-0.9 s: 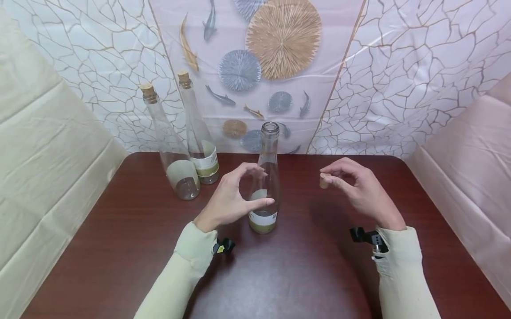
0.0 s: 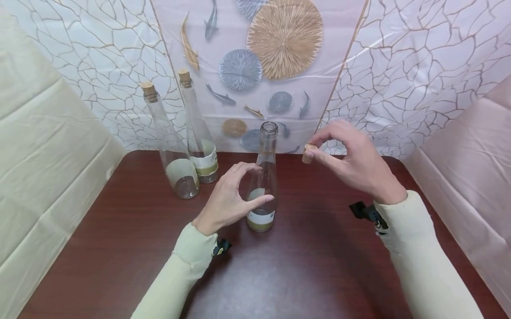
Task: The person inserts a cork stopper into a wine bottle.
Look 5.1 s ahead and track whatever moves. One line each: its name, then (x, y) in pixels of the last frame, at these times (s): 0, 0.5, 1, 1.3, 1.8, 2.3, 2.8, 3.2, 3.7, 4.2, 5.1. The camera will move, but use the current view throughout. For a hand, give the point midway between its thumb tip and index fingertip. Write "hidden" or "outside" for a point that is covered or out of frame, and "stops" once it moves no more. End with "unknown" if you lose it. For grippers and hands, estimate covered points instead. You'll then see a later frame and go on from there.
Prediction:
clear glass wine bottle with label: (263, 184) (264, 184) (264, 185) (263, 184) (264, 185) (264, 185) (264, 186) (264, 185) (263, 181) (252, 147) (250, 130)
cork stopper: (308, 154) (291, 124) (275, 117) (270, 119) (269, 122) (271, 122) (270, 122) (271, 123) (268, 118) (251, 85) (247, 70)
left hand: (271, 184) (272, 185) (272, 185) (272, 184) (271, 185) (273, 184) (274, 184) (273, 184) (272, 178) (260, 145) (258, 127)
right hand: (311, 154) (294, 124) (277, 116) (272, 118) (275, 124) (280, 126) (279, 129) (279, 128) (288, 123) (310, 155) (317, 182)

